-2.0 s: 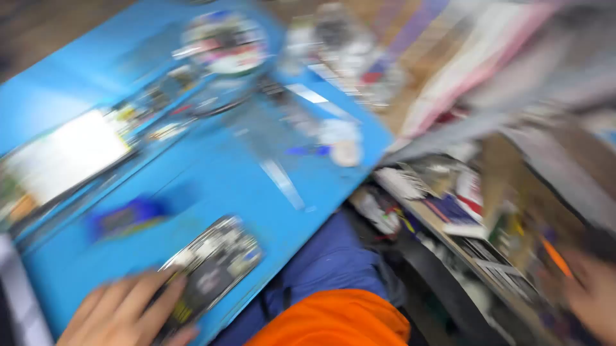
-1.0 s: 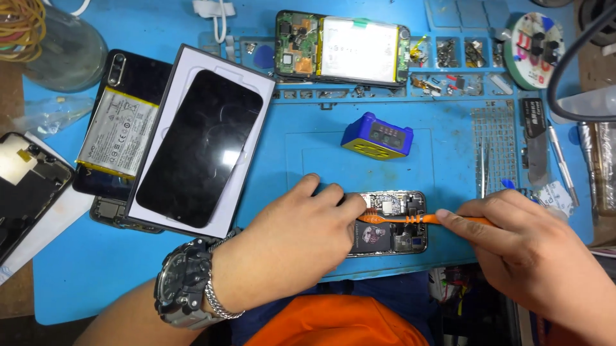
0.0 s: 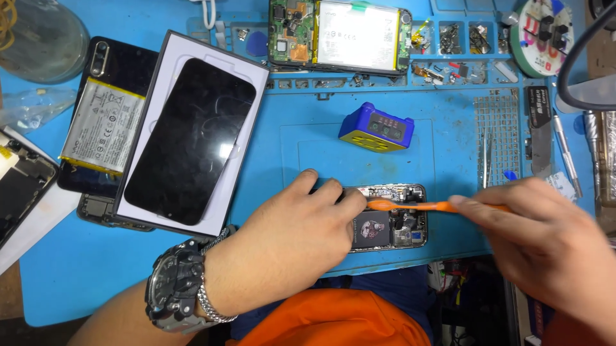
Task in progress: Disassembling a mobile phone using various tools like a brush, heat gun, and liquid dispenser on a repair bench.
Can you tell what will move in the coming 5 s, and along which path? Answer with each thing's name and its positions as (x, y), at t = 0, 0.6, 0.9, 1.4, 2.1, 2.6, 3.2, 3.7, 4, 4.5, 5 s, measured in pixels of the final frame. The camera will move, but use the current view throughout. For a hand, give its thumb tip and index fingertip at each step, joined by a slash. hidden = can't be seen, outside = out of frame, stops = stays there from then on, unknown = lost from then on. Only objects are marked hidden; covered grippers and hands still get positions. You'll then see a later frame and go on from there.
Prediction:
orange toothbrush: (450, 207) (459, 206) (458, 200) (447, 204) (445, 202) (450, 205) (456, 202) (471, 199) (468, 202) (475, 198) (464, 208)
left hand: (328, 230)/(335, 235) (344, 249)/(365, 213) (345, 254)/(367, 212) (346, 250)/(366, 211) (343, 242)/(368, 207) (342, 251)/(369, 208) (342, 256)/(367, 209) stops
right hand: (485, 217)/(453, 202) (488, 214)/(459, 196) (490, 210)/(457, 198) (475, 213)/(443, 200) (478, 211)/(442, 197) (486, 214)/(449, 200) (492, 211)/(456, 196) (504, 206)/(472, 196) (497, 208)/(463, 201) (505, 211)/(477, 195) (490, 219)/(458, 205)

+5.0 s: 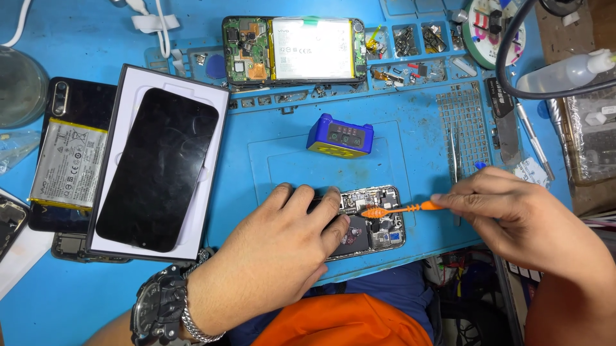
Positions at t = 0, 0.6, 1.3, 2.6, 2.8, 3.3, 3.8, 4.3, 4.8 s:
orange toothbrush: (437, 205) (440, 208) (441, 194) (416, 203) (410, 201) (416, 202) (427, 191) (412, 202) (429, 206)
left hand: (323, 263)/(341, 220) (323, 263)/(343, 220) (321, 266)/(342, 219) (332, 257)/(320, 229) (330, 256)/(317, 230) (326, 252)/(317, 228) (316, 243)/(313, 235) (326, 253)/(317, 230) (326, 253)/(318, 233)
right hand: (463, 213)/(431, 203) (468, 216)/(435, 206) (472, 203)/(438, 190) (446, 205)/(414, 200) (440, 204)/(409, 198) (449, 203)/(412, 198) (458, 200)/(427, 188) (442, 205)/(410, 198) (460, 213)/(426, 204)

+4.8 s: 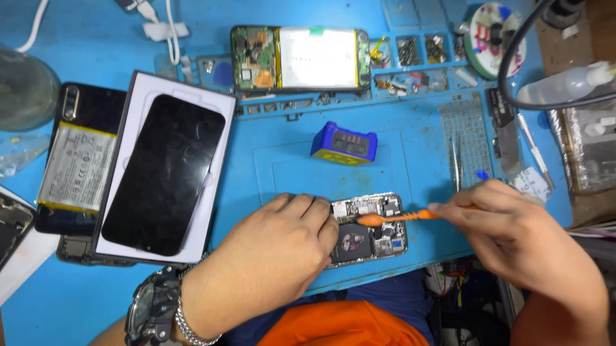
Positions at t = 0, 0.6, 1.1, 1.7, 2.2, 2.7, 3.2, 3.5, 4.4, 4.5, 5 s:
orange toothbrush: (431, 213) (446, 210) (447, 211) (419, 209) (435, 216) (459, 204) (479, 165) stops
clear plastic squeeze bottle: (558, 87) (558, 87) (558, 87) (558, 87) (558, 87) (558, 87) (558, 87) (569, 88) (446, 208) (446, 209) (440, 210)
left hand: (331, 258)/(322, 238) (319, 249)/(326, 227) (331, 259)/(324, 234) (321, 246)/(323, 236) (327, 261)/(325, 231) (327, 264)/(347, 217) (315, 270)/(325, 214) (299, 286)/(324, 217) (294, 280)/(320, 214) stops
right hand: (463, 220)/(429, 210) (481, 220)/(448, 201) (481, 223)/(448, 207) (450, 216)/(421, 207) (465, 222)/(435, 215) (491, 217)/(460, 200) (548, 117)/(594, 101) (536, 91)/(558, 93) (452, 221)/(452, 191) stops

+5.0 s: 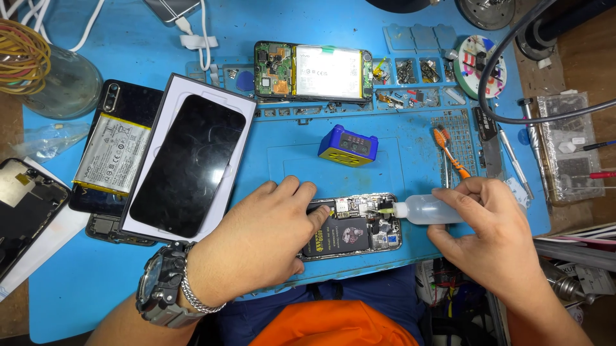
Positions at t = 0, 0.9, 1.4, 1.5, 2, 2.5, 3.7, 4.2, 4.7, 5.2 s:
orange toothbrush: (465, 173) (465, 173) (465, 173) (465, 173) (465, 173) (465, 173) (474, 179) (403, 212) (419, 210) (420, 204)
clear plastic squeeze bottle: (430, 210) (410, 208) (413, 210) (419, 209) (422, 203) (442, 208) (541, 106) stops
left hand: (299, 267)/(326, 207) (299, 268)/(327, 206) (300, 266)/(326, 207) (299, 267)/(327, 207) (300, 266)/(329, 204) (298, 267)/(328, 207) (300, 261)/(314, 224) (302, 263)/(313, 224) (302, 263)/(312, 226) (301, 265)/(320, 218)
right hand: (438, 218)/(437, 192) (422, 216)/(415, 190) (423, 218)/(418, 192) (430, 218)/(425, 192) (432, 211)/(427, 186) (448, 218)/(445, 191) (485, 190)/(479, 175) (430, 217)/(397, 203) (446, 214)/(415, 201) (448, 208)/(419, 194)

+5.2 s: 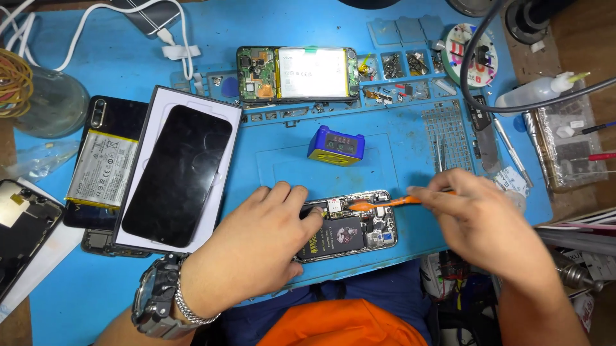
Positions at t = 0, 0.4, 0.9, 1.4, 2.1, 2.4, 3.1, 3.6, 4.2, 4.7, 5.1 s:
orange toothbrush: (413, 200) (402, 204) (423, 204) (426, 207) (392, 206) (401, 206) (413, 203) (427, 205) (450, 188) (458, 186) (457, 185)
left hand: (295, 268)/(311, 220) (295, 268)/(308, 225) (295, 268)/(310, 221) (296, 268)/(311, 220) (299, 270)/(320, 208) (298, 269)/(319, 209) (298, 269)/(320, 208) (298, 269)/(320, 208) (298, 264)/(319, 209) (296, 266)/(318, 210) (297, 256)/(319, 209)
right hand: (440, 204)/(409, 191) (430, 209)/(396, 195) (449, 207)/(415, 196) (455, 209)/(419, 200) (421, 209)/(387, 199) (427, 209)/(394, 200) (437, 204)/(406, 195) (457, 208)/(424, 202) (456, 197)/(455, 180) (463, 194)/(463, 179) (463, 193)/(464, 179)

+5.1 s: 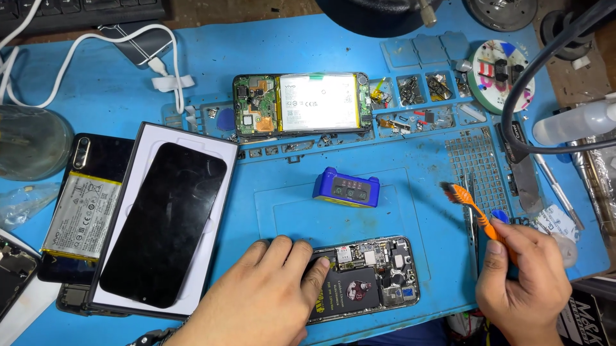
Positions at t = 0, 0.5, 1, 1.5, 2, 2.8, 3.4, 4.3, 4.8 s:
orange toothbrush: (490, 229) (491, 230) (491, 231) (428, 263) (430, 253) (467, 213) (554, 263) stops
small blue and yellow box-shaped device: (346, 187) (346, 187) (346, 187) (346, 187) (346, 187) (346, 187) (361, 254) (420, 162) (464, 153)
left hand: (300, 312)/(325, 257) (305, 308)/(327, 258) (304, 298)/(326, 258) (303, 329)/(326, 258) (302, 330)/(325, 259) (318, 343)/(323, 271) (350, 329)/(350, 271) (343, 283)/(330, 237) (345, 277)/(332, 242)
right hand: (498, 239)/(499, 223) (499, 239)/(500, 221) (496, 240)/(500, 222) (456, 275)/(426, 259) (455, 266)/(433, 248) (431, 225)/(442, 189) (397, 286)/(402, 261) (403, 200)/(434, 165) (460, 187)/(481, 140)

